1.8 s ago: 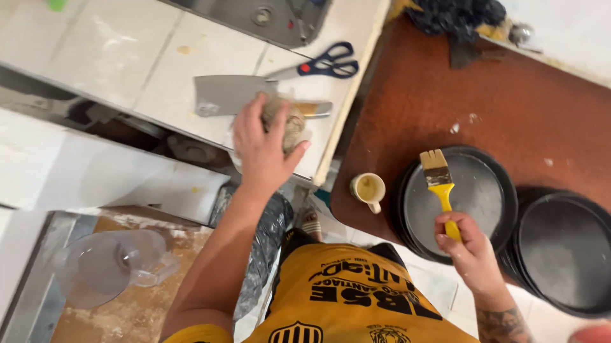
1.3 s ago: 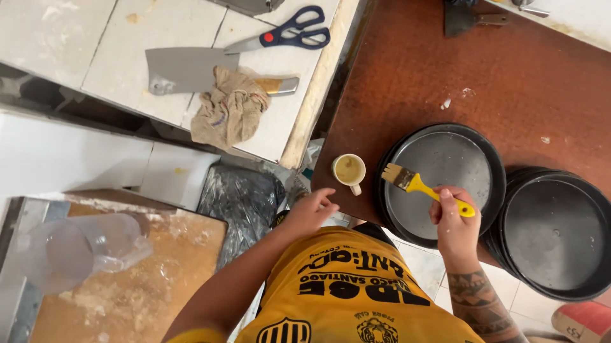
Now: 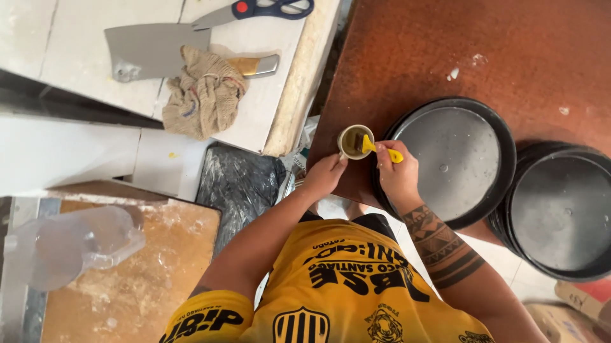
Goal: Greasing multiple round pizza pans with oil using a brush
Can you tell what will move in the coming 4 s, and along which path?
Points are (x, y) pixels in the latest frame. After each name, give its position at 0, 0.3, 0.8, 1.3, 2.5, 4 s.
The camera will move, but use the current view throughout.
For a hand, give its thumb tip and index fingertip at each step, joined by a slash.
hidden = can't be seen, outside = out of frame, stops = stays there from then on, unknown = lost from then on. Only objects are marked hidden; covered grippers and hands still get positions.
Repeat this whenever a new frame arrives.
yellow-handled brush: (370, 147) (383, 143) (476, 147) (530, 141) (441, 211) (431, 205)
left hand: (348, 158)/(345, 168) (347, 152)/(341, 147) (387, 185)/(380, 186) (387, 172)/(376, 185) stops
right hand: (381, 146)/(379, 145) (412, 144)/(403, 144) (512, 151)/(500, 150) (560, 136)/(551, 142) (433, 214)/(439, 212) (424, 206)/(425, 208)

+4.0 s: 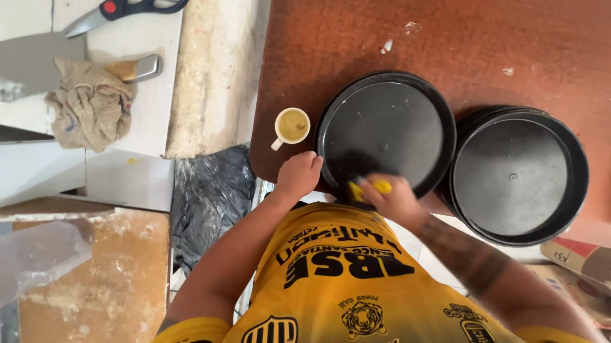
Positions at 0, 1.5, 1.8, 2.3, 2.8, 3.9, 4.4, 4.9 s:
yellow-handled brush: (368, 188) (462, 127) (382, 149) outside (516, 225) (289, 124) (293, 132) (361, 149)
black round pizza pan: (387, 139) (390, 139) (397, 143) (486, 82) (505, 27) stops
left hand: (320, 157)/(314, 171) (326, 160)/(312, 163) (329, 163)/(316, 172) (405, 81)/(403, 87) (482, 60)/(474, 58) (235, 171)/(243, 170) (255, 171)/(262, 172) (288, 177)/(290, 176)
right hand: (361, 189)/(363, 192) (462, 131)/(462, 128) (385, 156)/(384, 155) outside (539, 244)/(533, 241) (286, 123)/(291, 120) (295, 133)/(296, 129) (387, 135)/(376, 143)

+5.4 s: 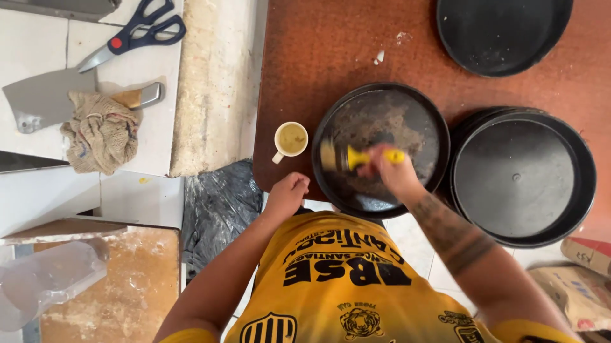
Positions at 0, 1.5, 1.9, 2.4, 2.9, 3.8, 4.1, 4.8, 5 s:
yellow-handled brush: (356, 157) (443, 177) (416, 163) (446, 119) (394, 205) (345, 186) (356, 136) (557, 216) (520, 211)
stained round pizza pan: (381, 150) (380, 147) (379, 145) (379, 147) (382, 146) (380, 147) (382, 145) (462, 43) (486, 33)
left hand: (308, 181)/(310, 182) (317, 167)/(315, 174) (314, 166)/(314, 176) (314, 164)/(307, 179) (313, 165)/(314, 175) (311, 158)/(314, 168) (309, 156)/(320, 180) (426, 68)/(422, 79) (457, 58)/(456, 66)
right hand: (369, 155)/(366, 156) (442, 180)/(446, 175) (423, 170)/(419, 162) (451, 117)/(454, 121) (397, 207)/(398, 201) (334, 184)/(339, 186) (361, 134)/(360, 135) (585, 238)/(576, 230) (550, 228)/(539, 223)

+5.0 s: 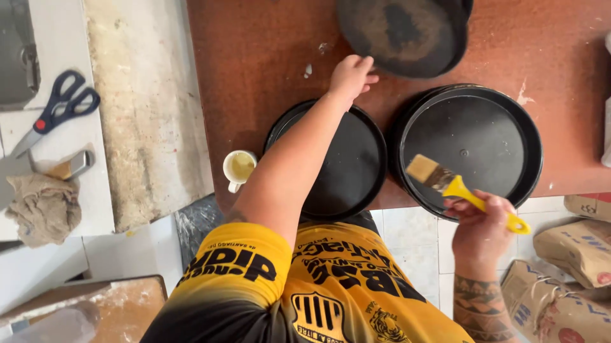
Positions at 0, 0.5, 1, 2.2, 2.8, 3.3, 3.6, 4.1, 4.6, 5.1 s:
yellow-handled brush: (458, 189) (360, 124) (340, 126) (308, 168) (240, 169) (238, 164) (235, 170) (356, 165) (485, 147) (553, 155)
stained round pizza pan: (402, 24) (409, 43) stops
left hand: (368, 57)/(372, 63) (276, 202)/(274, 213) (274, 196)/(271, 204) (272, 198)/(271, 202) (270, 197)/(271, 204) (269, 198)/(271, 204) (270, 197)/(271, 204) (272, 198)/(273, 205) (274, 194)/(272, 210) (276, 195)/(274, 212)
right hand: (488, 200)/(477, 197) (357, 125)/(363, 124) (344, 126)/(346, 119) (315, 177)/(313, 176) (237, 171)/(243, 168) (238, 160)/(241, 163) (232, 168)/(236, 169) (370, 158)/(367, 162) (490, 150)/(488, 149) (574, 136)/(564, 151)

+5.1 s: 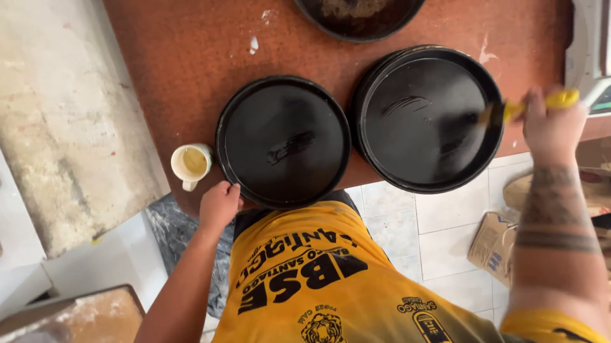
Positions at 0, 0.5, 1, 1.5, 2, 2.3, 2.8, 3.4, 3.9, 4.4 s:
yellow-handled brush: (516, 111) (392, 111) (354, 114) (424, 90) (501, 88) (497, 122) (502, 120) (436, 70) (496, 87) (435, 159)
black round pizza pan: (429, 118) (429, 118) (429, 118) (429, 118) (429, 118) (429, 118) (429, 118) (434, 117) (437, 115) (449, 113)
left hand: (235, 185)/(237, 203) (240, 187)/(234, 196) (242, 186)/(239, 198) (240, 185)/(236, 199) (243, 184)/(241, 199) (245, 183)/(241, 200) (279, 178)/(273, 188) (377, 145)/(369, 158) (372, 141)/(364, 153) (358, 122)/(373, 145)
right hand: (535, 89)/(525, 105) (406, 97)/(400, 104) (380, 108)/(368, 111) (449, 86)/(438, 84) (526, 84)/(514, 76) (527, 108)/(508, 115) (526, 118)/(518, 120) (453, 66)/(439, 74) (510, 79)/(501, 79) (437, 150)/(433, 156)

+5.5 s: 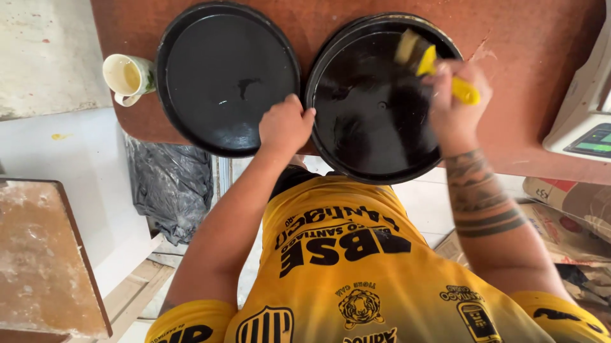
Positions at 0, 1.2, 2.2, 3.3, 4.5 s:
yellow-handled brush: (431, 63) (433, 113) (477, 82) (325, 114) (378, 140)
black round pizza pan: (385, 102) (391, 99) outside stops
black round pizza pan: hidden hidden (391, 100) (385, 99) (378, 101)
left hand: (312, 112)/(297, 116) (311, 129)/(301, 135) (318, 83)/(303, 95) (284, 117)/(319, 143) (313, 135)/(314, 150)
right hand: (441, 67)/(434, 68) (456, 121)/(437, 125) (488, 84)/(487, 78) (326, 110)/(329, 113) (380, 147)/(379, 144)

